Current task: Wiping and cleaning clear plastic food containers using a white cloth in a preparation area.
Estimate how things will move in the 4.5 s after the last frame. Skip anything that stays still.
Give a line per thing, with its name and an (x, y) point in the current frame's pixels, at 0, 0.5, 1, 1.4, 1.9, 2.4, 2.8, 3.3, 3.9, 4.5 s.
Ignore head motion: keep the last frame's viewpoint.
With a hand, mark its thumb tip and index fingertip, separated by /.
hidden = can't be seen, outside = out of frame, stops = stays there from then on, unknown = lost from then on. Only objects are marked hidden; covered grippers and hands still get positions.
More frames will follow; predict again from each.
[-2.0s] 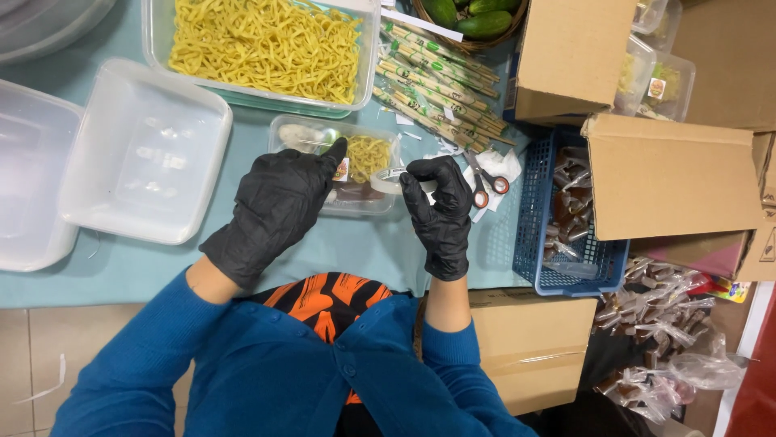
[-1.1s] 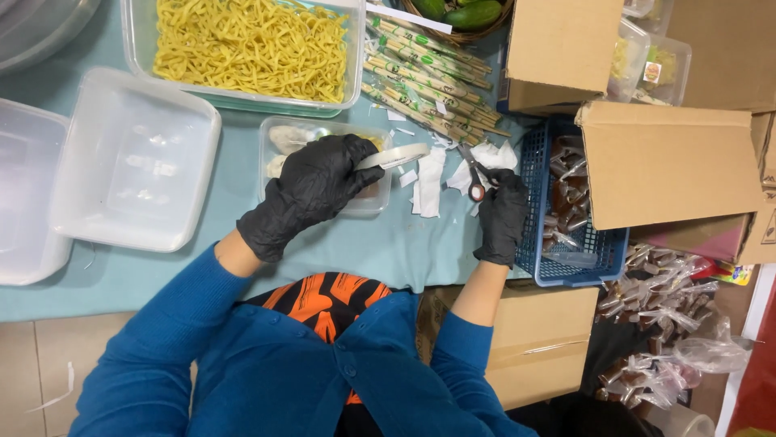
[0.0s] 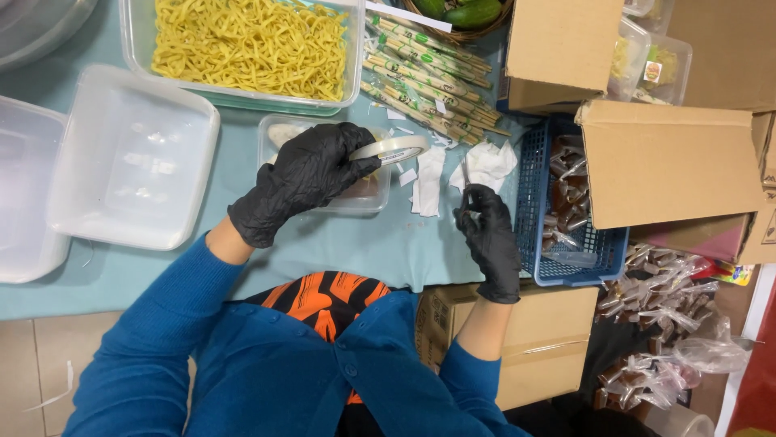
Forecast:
roll of white tape: (388, 149) (393, 153) (395, 158) (396, 159) (393, 156) (390, 149) (387, 128) (346, 104) (338, 96) (327, 95)
black and orange scissors: (468, 204) (370, 232) (358, 217) (355, 217) (355, 217) (356, 215) (368, 205) (352, 216) (337, 217) (314, 214)
left hand: (380, 161)/(374, 143) (383, 168)/(376, 151) (386, 171)/(380, 154) (387, 171)/(387, 151) (384, 171)/(382, 147) (380, 160)/(374, 150) (370, 141)/(361, 131) (327, 121)/(323, 118) (316, 114)/(305, 117) (307, 114)/(301, 111)
right hand: (460, 211)/(465, 188) (357, 258)/(371, 230) (340, 225)/(359, 213) (341, 222)/(360, 212) (343, 223)/(361, 215) (336, 218)/(355, 214) (357, 218)/(370, 210) (346, 236)/(356, 226) (332, 238)/(347, 226) (316, 234)/(324, 195)

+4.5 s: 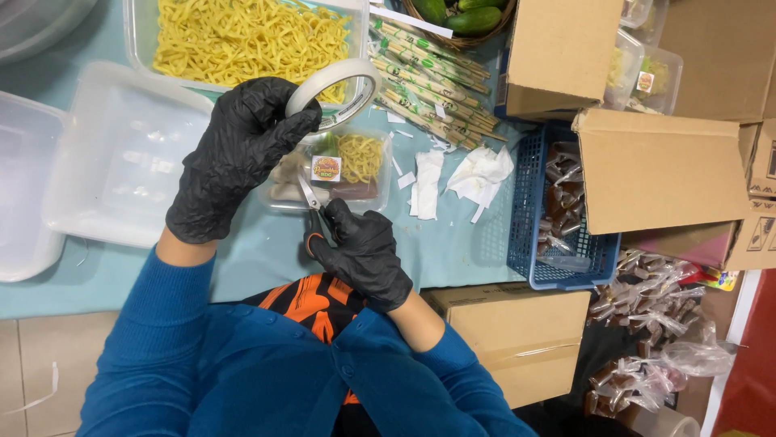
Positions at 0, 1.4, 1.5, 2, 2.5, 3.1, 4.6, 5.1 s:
roll of white tape: (333, 96) (341, 99) (346, 103) (355, 115) (387, 179) (434, 159) stops
black and orange scissors: (315, 215) (453, 169) (462, 168) (440, 178) (443, 180) (450, 184) stops
left hand: (313, 114)/(307, 111) (323, 117)/(312, 110) (331, 120)/(319, 113) (344, 131)/(333, 120) (380, 192)/(380, 169) (341, 173)/(339, 134) (271, 155)/(264, 134) (272, 164)/(255, 135)
right hand: (316, 235)/(326, 196) (451, 190)/(465, 176) (461, 187)/(469, 179) (456, 181)/(458, 171) (406, 176)/(397, 158) (478, 162)/(462, 156) (403, 174)/(406, 162) (396, 158)/(402, 149)

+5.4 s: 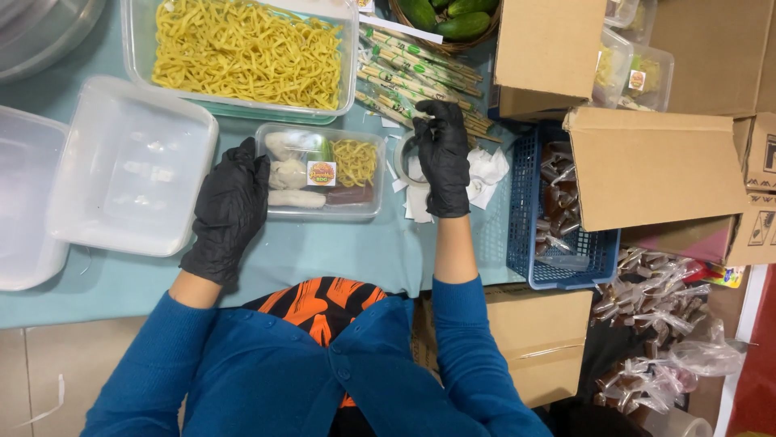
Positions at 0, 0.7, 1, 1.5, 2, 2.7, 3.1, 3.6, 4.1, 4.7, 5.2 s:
filled clear meal box with sticker: (320, 172) (320, 172) (320, 172) (320, 172) (332, 176) (331, 177) (331, 177) (333, 178) (349, 171) (395, 173) (617, 137)
wrapped pair of chopsticks: hidden (416, 58) (421, 65) (352, 155) (339, 148) (347, 154) (347, 152) (346, 151) (362, 132) (402, 134) (646, 91)
left hand: (268, 166)/(252, 141) (266, 162)/(255, 140) (264, 159)/(254, 140) (276, 154)/(264, 140) (285, 140)/(271, 115) (269, 133)/(264, 136) (269, 137)/(268, 148) (289, 136)/(279, 148) (272, 135)/(271, 144) (300, 142)/(303, 144) (362, 202)/(359, 178)
right hand: (416, 117)/(416, 106) (448, 84)/(439, 74) (448, 74)/(433, 65) (374, 157)/(366, 144) (362, 147)/(365, 132) (396, 156)/(414, 143) (395, 145)/(408, 136) (399, 151)/(416, 136) (425, 191)/(393, 170) (438, 189)/(432, 173) (673, 161)/(627, 109)

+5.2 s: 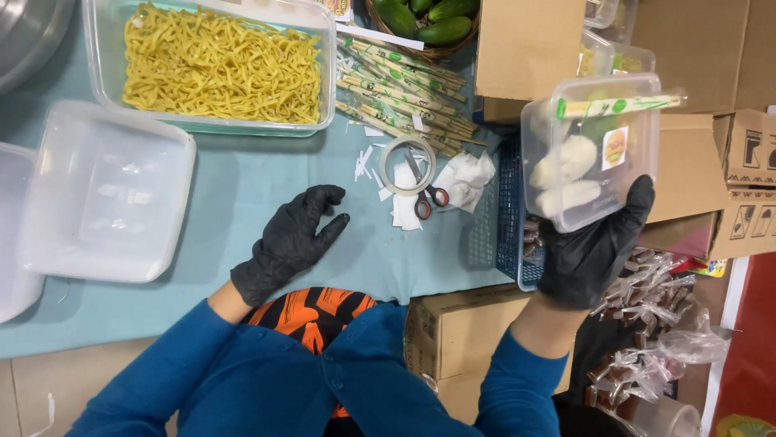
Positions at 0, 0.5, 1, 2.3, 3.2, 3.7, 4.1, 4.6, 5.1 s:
filled clear meal box with sticker: (592, 152) (696, 44) (683, 20) (657, 12) outside stops
wrapped pair of chopsticks: (618, 106) (736, 9) outside outside outside stops
wrapped pair of chopsticks: hidden hidden hidden (613, 46) (614, 18) outside outside outside outside
left hand: (343, 216)/(339, 192) (339, 204)/(340, 182) (346, 211)/(349, 190) (337, 213)/(338, 198) (330, 210)/(332, 192) stops
right hand: (647, 177)/(602, 121) (729, 78)/(723, 60) (709, 51)/(698, 35) (624, 52)/(656, 56) (635, 14)/outside outside outside (653, 2)/outside outside

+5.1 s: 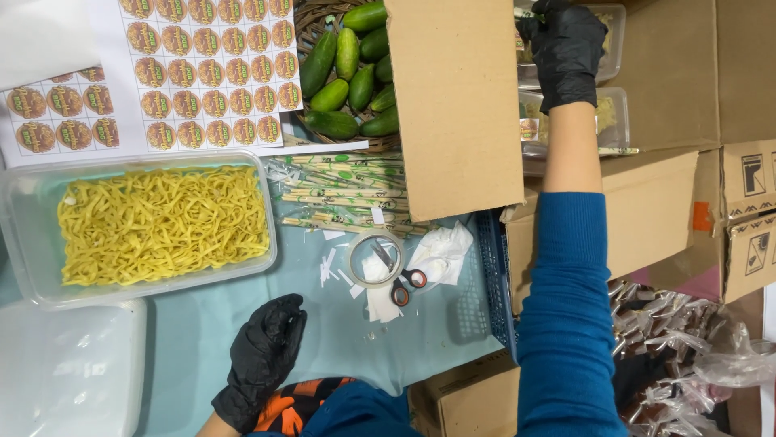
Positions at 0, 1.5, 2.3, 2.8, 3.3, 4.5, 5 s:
wrapped pair of chopsticks: (529, 13) (540, 22) (543, 24) (545, 19) (537, 18) stops
left hand: (297, 317)/(296, 299) (299, 318)/(298, 302) (294, 319)/(293, 301) (295, 319)/(294, 301) (294, 321)/(293, 303) (290, 334)/(287, 317) (286, 331)/(285, 314)
right hand: (524, 19)/(537, 8) (576, 26)/(611, 2) (597, 49)/(596, 36) (584, 28)/(591, 19) (638, 29)/(637, 7) (522, 123)/(543, 109) (518, 127)/(530, 117)

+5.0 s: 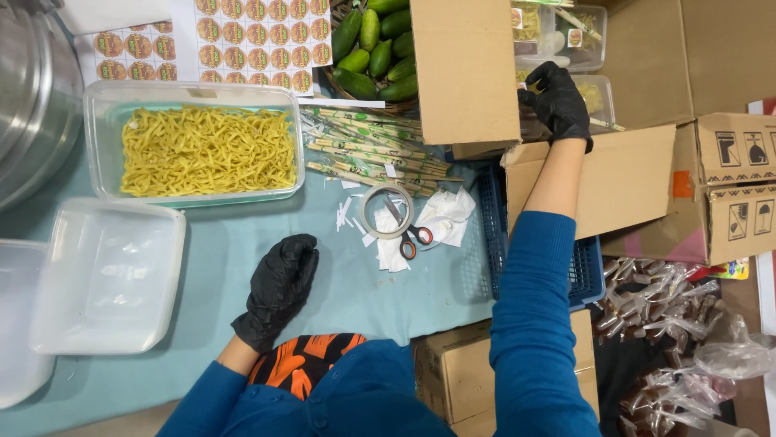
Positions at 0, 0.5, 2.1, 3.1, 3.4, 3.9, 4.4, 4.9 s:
empty clear plastic container: hidden hidden hidden (105, 247) (83, 241) (232, 232) (230, 233) (227, 227)
left hand: (311, 256)/(311, 239) (310, 255)/(310, 238) (134, 208)/(88, 209) (158, 254)/(151, 261) (133, 262)/(127, 274) (276, 270)/(277, 240) (300, 284)/(280, 260) (301, 284)/(283, 258)
right hand: (521, 93)/(531, 83) (541, 99)/(541, 81) (381, 197)/(372, 186) (361, 203)/(354, 190) (366, 204)/(358, 194) (449, 212)/(449, 200) (466, 208)/(461, 190) (393, 242)/(396, 232)

